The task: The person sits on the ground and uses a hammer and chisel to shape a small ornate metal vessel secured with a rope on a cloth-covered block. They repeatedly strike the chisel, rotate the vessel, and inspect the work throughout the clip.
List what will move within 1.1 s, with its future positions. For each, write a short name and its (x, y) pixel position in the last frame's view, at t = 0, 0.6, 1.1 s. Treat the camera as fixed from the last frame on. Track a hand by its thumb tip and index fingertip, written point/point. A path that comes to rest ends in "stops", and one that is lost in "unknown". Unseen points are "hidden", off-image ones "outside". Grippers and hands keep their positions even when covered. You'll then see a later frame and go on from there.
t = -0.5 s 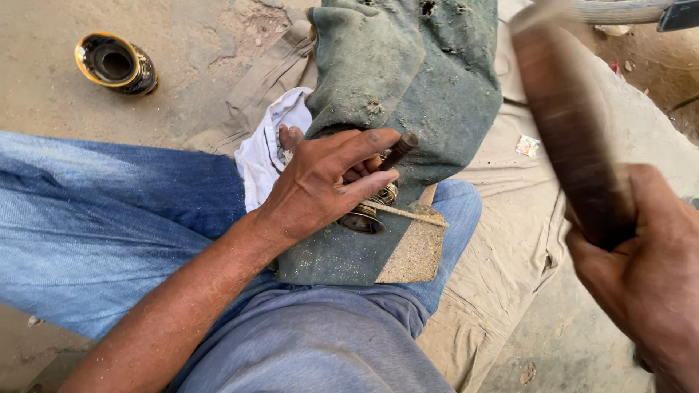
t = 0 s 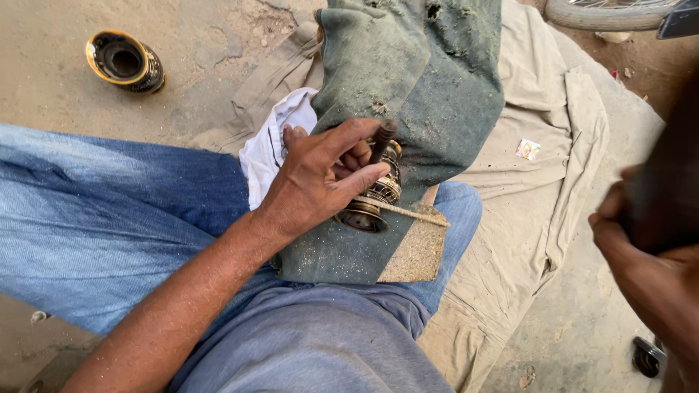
dark wooden mallet stick: (668, 180) (515, 111) (574, 103)
right hand: (594, 212)/(619, 172) (599, 192)/(602, 151) (587, 200)/(591, 162)

